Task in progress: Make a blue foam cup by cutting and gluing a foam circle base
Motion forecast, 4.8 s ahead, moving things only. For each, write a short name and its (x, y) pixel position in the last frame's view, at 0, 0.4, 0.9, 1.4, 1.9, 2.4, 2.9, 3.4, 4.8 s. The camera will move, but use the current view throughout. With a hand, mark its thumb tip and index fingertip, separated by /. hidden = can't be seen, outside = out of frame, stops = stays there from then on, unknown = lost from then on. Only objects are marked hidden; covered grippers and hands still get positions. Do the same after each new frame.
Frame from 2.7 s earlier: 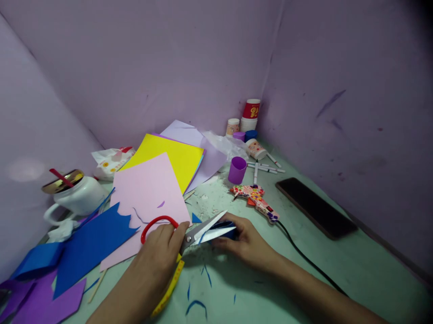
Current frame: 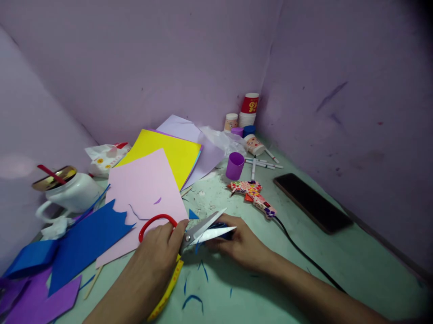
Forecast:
scissors with red and yellow handles: (185, 238) (185, 240) (185, 241) (184, 243) (184, 244) (137, 218) stops
blue foam cup: (225, 231) (224, 232) (223, 234) (222, 234) (222, 234) (219, 216) (219, 220) (213, 229) (214, 227)
left hand: (165, 248)/(186, 223) (164, 248)/(187, 224) (162, 251)/(186, 229) (162, 253)/(186, 229) (163, 254)/(187, 233) (136, 226)/(136, 221) (202, 244)/(188, 207) (216, 246)/(200, 208) (216, 243)/(208, 215)
right hand: (207, 244)/(201, 235) (206, 244)/(201, 238) (207, 244)/(200, 235) (206, 245)/(203, 235) (206, 245)/(202, 232) (214, 221)/(215, 203) (209, 224)/(221, 211) (206, 251)/(203, 207) (217, 233)/(219, 227)

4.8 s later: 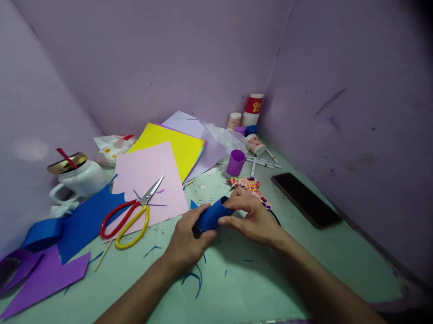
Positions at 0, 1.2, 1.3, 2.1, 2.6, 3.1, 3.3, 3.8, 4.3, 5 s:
blue foam cup: (214, 215) (195, 208) (196, 207) (193, 208) (197, 209) stops
floral hot glue gun: (249, 186) (249, 186) (249, 186) (256, 192) (251, 207) (246, 210) stops
left hand: (215, 229)/(209, 205) (200, 218)/(187, 198) (200, 217)/(186, 199) (197, 215)/(182, 198) (198, 219)/(186, 199) (200, 221)/(189, 200) stops
right hand: (216, 219)/(218, 214) (250, 186)/(251, 179) (255, 191)/(261, 190) (254, 211)/(252, 209) (251, 224)/(240, 213) (249, 226)/(241, 220) (247, 227)/(240, 221) (247, 225)/(240, 220) stops

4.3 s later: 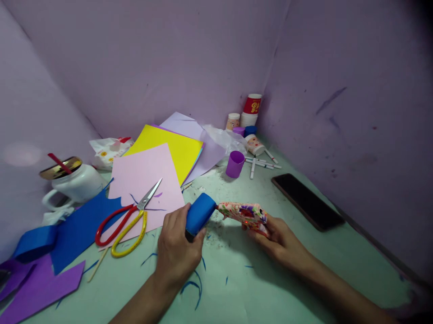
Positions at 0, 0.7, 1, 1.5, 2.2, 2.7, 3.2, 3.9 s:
blue foam cup: (200, 214) (199, 214) (198, 214) (204, 222) (210, 227) (209, 228) (208, 227) (204, 223)
floral hot glue gun: (247, 214) (249, 213) (261, 193) (255, 193) stops
left hand: (201, 227)/(190, 204) (200, 225)/(187, 204) (200, 224)/(187, 205) (205, 234)/(198, 211) (209, 243)/(207, 216) (209, 241)/(207, 216) (211, 240)/(205, 215) (213, 233)/(203, 213)
right hand: (248, 230)/(241, 225) (248, 228)/(243, 225) (259, 205)/(260, 213) (250, 199)/(239, 184) (225, 232)/(210, 198) (224, 233)/(209, 196) (224, 231)/(211, 188) (210, 241)/(215, 185)

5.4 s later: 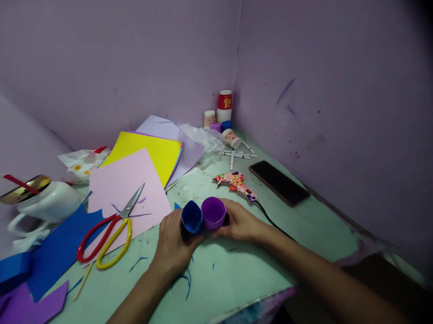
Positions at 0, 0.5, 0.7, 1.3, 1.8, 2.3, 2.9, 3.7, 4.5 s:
blue foam cup: hidden hidden hidden (177, 222) (179, 224) (182, 223) (185, 220) stops
right hand: (209, 239)/(206, 216) (210, 239)/(205, 215) (210, 238)/(204, 214) (213, 200)/(196, 176) (200, 213)/(182, 177) (202, 214)/(184, 181) (200, 211)/(186, 178) (200, 208)/(188, 177) (199, 207)/(189, 177)

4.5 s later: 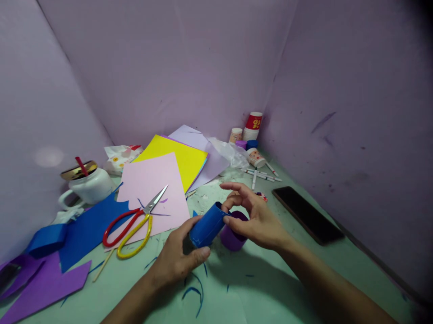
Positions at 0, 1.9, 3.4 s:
blue foam cup: (208, 226) (207, 231) (205, 197)
purple foam cup: (234, 232) (238, 230) (230, 199)
left hand: (210, 247)/(205, 218) (221, 250)/(209, 220) (215, 186)/(213, 193)
right hand: (227, 219)/(221, 188) (229, 256)/(227, 216) (235, 196)/(223, 198)

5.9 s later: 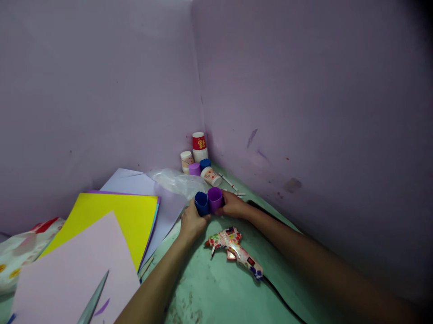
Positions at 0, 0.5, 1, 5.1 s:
scissors with red and yellow handles: (84, 319) (84, 319) outside outside
yellow foam sheet: (118, 215) (118, 215) (118, 215) (101, 166)

